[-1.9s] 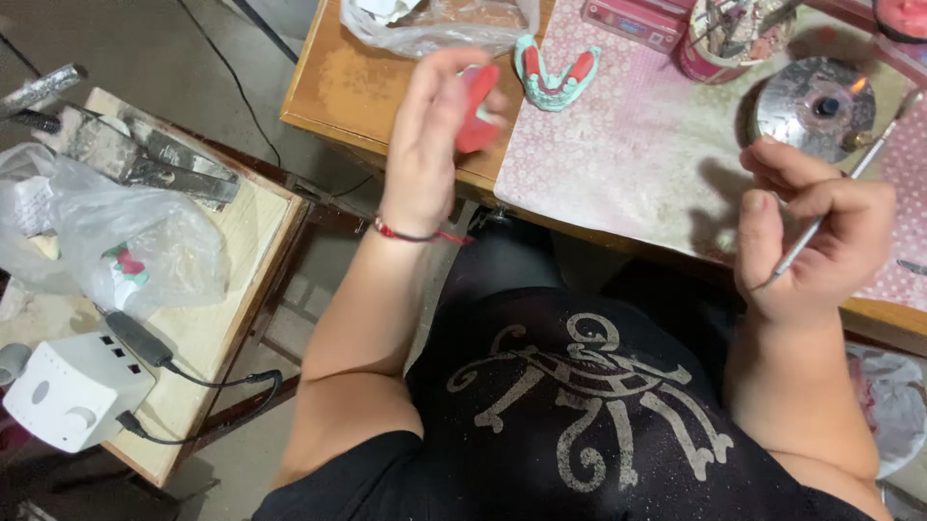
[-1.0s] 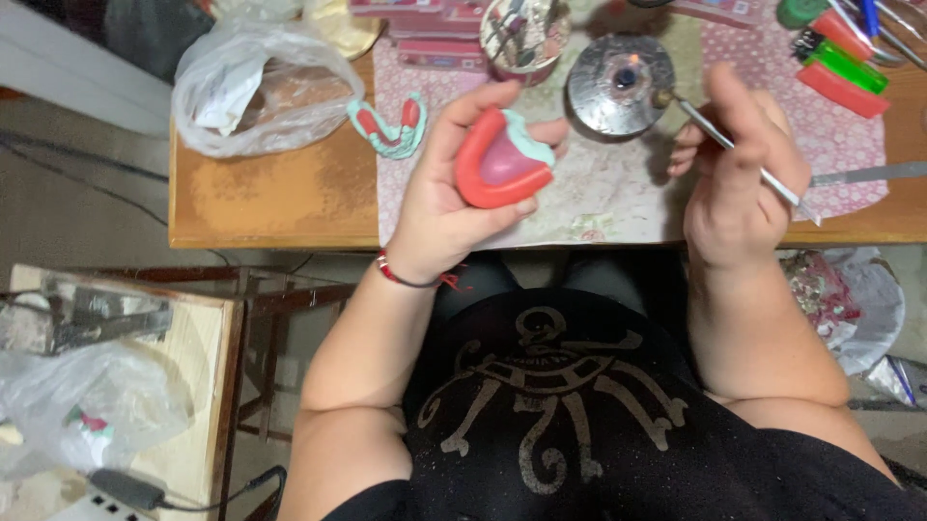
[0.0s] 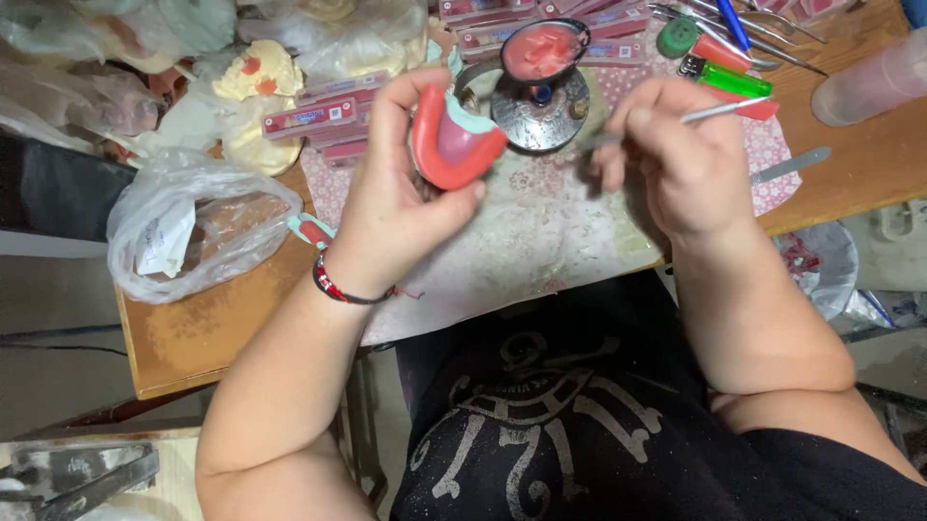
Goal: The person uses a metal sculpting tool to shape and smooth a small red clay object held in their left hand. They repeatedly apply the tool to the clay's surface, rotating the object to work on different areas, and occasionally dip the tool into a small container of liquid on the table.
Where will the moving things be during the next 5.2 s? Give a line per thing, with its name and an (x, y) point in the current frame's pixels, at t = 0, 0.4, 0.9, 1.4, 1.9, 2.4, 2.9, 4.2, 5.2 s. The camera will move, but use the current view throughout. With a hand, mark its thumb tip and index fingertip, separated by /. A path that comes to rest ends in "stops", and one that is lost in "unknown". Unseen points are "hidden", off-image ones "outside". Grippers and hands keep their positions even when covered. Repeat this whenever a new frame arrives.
teal dental cast with full red wax rim: (456, 139) (476, 207) (465, 213) stops
teal horseshoe-shaped lower dental cast: (310, 232) (310, 232) (310, 232) (310, 232) (349, 246) (478, 267) (529, 244) (532, 268) (534, 273)
small red wax partial denture: (313, 232) (313, 232) (313, 232) (313, 232) (351, 247) (486, 267) (534, 241) (537, 264) (530, 273)
metal wax sculpting tool: (678, 122) (741, 102) (653, 117) (657, 113) (656, 120) (643, 122) stops
left hand: (477, 190)/(441, 77) (499, 230)/(472, 165) (490, 238)/(440, 173) (375, 254)/(275, 232) (383, 250)/(292, 226) (505, 285)/(421, 232) (528, 288)/(470, 231) (516, 292)/(512, 292) (520, 305)/(507, 295)
right hand: (624, 117)/(613, 137) (711, 96)/(689, 94) (645, 114)/(637, 112) (662, 123)/(673, 114) (669, 130)/(677, 121) (530, 321)/(512, 207) (559, 264)/(547, 167) (570, 277)/(527, 191) (561, 283)/(523, 197)

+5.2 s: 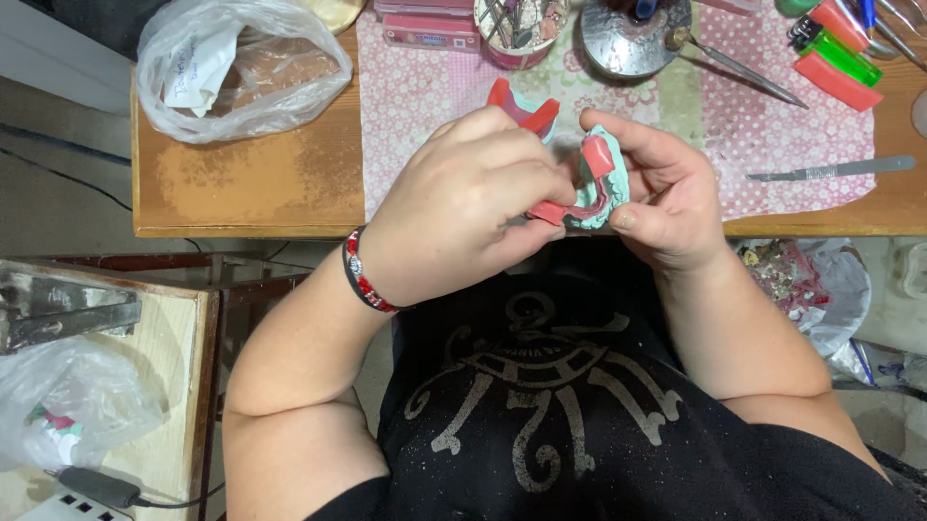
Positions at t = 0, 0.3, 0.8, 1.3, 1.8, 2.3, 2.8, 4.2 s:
teal horseshoe-shaped lower dental cast: (594, 188) (552, 192) (400, 157) (443, 141) stops
small red wax partial denture: (585, 192) (427, 110) (358, 119) (404, 140) (517, 155) (552, 91) (592, 74) (586, 81)
metal wax sculpting tool: (742, 69) (742, 69) (742, 69) (742, 69) (742, 69) (744, 81) (767, 63) (753, 44)
left hand: (572, 214)/(562, 201) (438, 160)/(429, 134) (363, 166)/(356, 126) (410, 178)/(393, 155) (499, 217)/(499, 171) (529, 135)/(532, 89) (576, 108)/(592, 67) (556, 95)/(580, 55)
right hand: (610, 215)/(593, 119) (551, 238)/(570, 162) (387, 183)/(411, 154) (433, 162)/(421, 119) (518, 159)/(501, 184) (753, 94)/(760, 89) (705, 117)/(774, 40) (765, 24)/(744, 24)

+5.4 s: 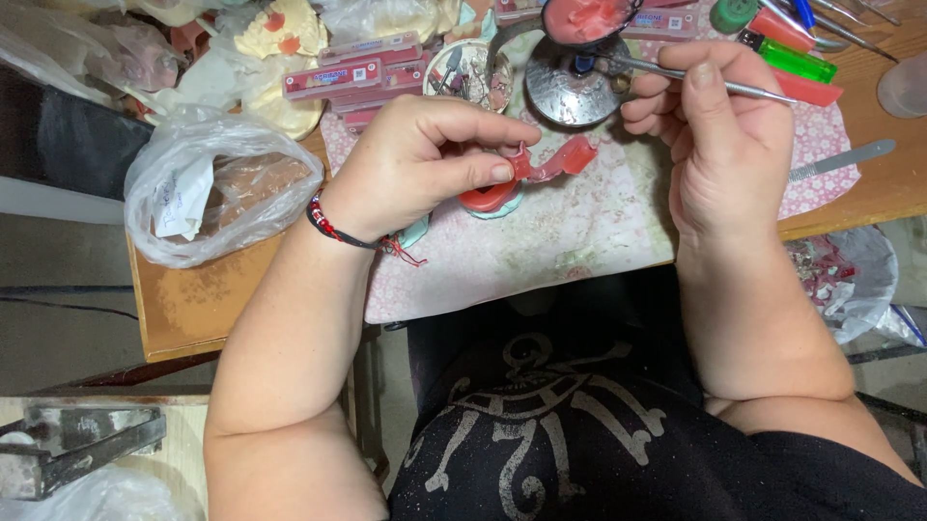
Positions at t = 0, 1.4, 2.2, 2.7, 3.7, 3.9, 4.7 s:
small red wax partial denture: (547, 165) (548, 164) (547, 164) (546, 164) (545, 174) (545, 176) (552, 191)
metal wax sculpting tool: (695, 78) (695, 81) (694, 80) (702, 81) (648, 154) (650, 153) (658, 153)
left hand: (513, 171)/(531, 135) (512, 170)/(529, 134) (512, 170)/(529, 135) (512, 170)/(529, 135) (514, 179)/(532, 143) (514, 181)/(531, 146) (514, 185)/(536, 156)
right hand: (698, 63)/(676, 58) (698, 69)/(678, 63) (699, 67)/(677, 61) (707, 65)/(683, 65) (663, 150)/(639, 143) stops

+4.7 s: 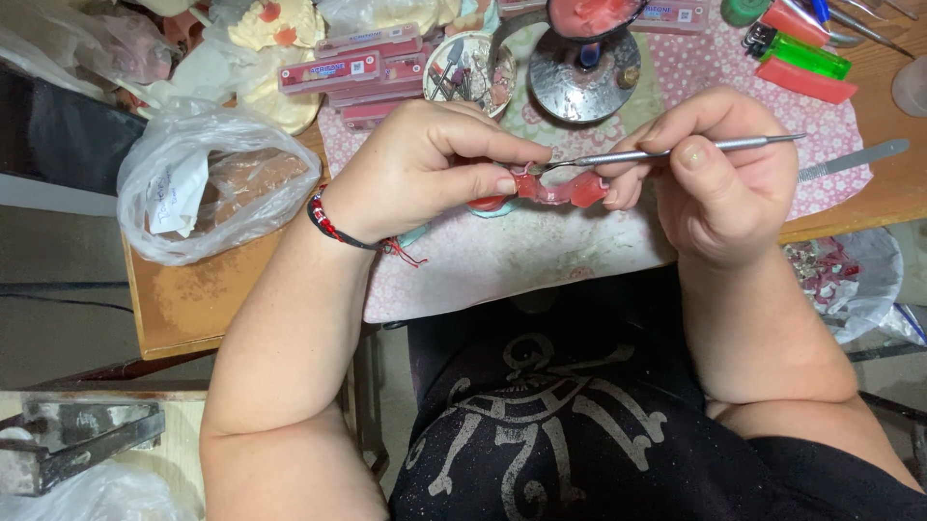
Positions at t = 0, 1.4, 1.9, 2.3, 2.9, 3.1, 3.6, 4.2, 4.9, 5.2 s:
small red wax partial denture: (558, 190) (556, 187) (552, 185) (555, 181) (551, 171) (553, 173) (556, 162) (568, 177) (571, 200) (558, 204)
metal wax sculpting tool: (671, 152) (671, 155) (658, 162) (676, 145) (729, 56) (738, 61) (708, 93) (646, 133) (626, 144) (613, 147)
left hand: (519, 183)/(542, 153) (519, 185)/(538, 152) (518, 184)/(537, 151) (514, 178)/(533, 145) (509, 171)/(530, 135) (510, 171)/(531, 136) (523, 204)/(529, 168) (545, 226)/(550, 203) (563, 195)/(556, 182) (558, 193)/(555, 187)
right hand: (677, 145)/(656, 141) (682, 150)/(662, 144) (672, 163)/(646, 153) (694, 139)/(674, 130) (724, 51)/(714, 38) (743, 55)/(732, 43) (715, 77)/(691, 76) (609, 175)/(619, 149) (568, 181)/(612, 169) (564, 199)/(602, 171)

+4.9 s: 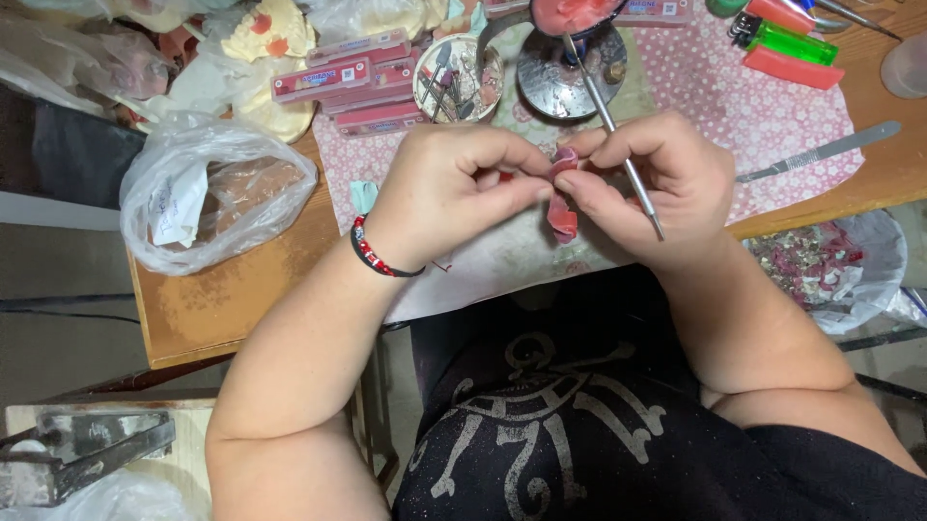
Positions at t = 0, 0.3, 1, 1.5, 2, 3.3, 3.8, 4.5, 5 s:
small red wax partial denture: (562, 195) (548, 200) (510, 157) (512, 164) (511, 198) (514, 210) (517, 218) stops
metal wax sculpting tool: (613, 137) (600, 141) (658, 95) (671, 86) (691, 152) (682, 160) stops
left hand: (553, 190)/(546, 178) (549, 189)/(545, 183) (509, 143)/(507, 138) (509, 149)/(510, 145) (519, 178)/(524, 175) (523, 189)/(525, 187) (527, 198)/(529, 196) (524, 197)/(530, 195) (527, 203)/(535, 204)
right hand: (558, 176)/(600, 162) (554, 195)/(590, 165) (636, 92)/(632, 57) (654, 79)/(648, 65) (720, 149)/(681, 144) (690, 156)/(659, 157) (697, 151)/(664, 153) (703, 146)/(671, 152) (696, 147)/(662, 155)

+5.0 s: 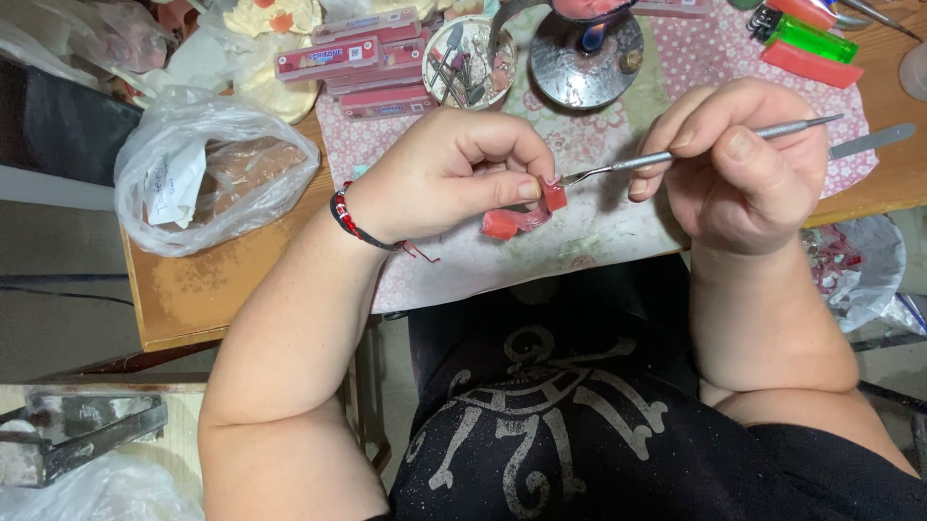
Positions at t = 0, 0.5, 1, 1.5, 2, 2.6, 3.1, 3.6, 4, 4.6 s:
small red wax partial denture: (527, 214) (527, 210) (529, 206) (530, 202) (532, 202) (530, 202) (523, 187) (520, 185) (520, 192) (525, 234)
metal wax sculpting tool: (700, 149) (703, 141) (715, 132) (703, 146) (696, 157) (709, 145) (761, 20) (748, 42) (753, 103) (615, 146)
left hand: (542, 192)/(549, 193) (542, 186)/(549, 187) (539, 182)/(542, 183) (540, 182)/(544, 182) (539, 180)/(539, 178) (538, 178)/(542, 178) (525, 161)/(533, 155) (522, 158)/(529, 145) (525, 167)/(536, 160) (537, 213)/(544, 214)
right hand: (721, 140)/(683, 147) (729, 132)/(691, 139) (747, 124)/(711, 125) (719, 138)/(683, 141) (709, 156)/(673, 150) (726, 142)/(698, 139) (755, 17)/outside (733, 39)/(717, 21) (749, 101)/(717, 67) (565, 229)/(612, 192)

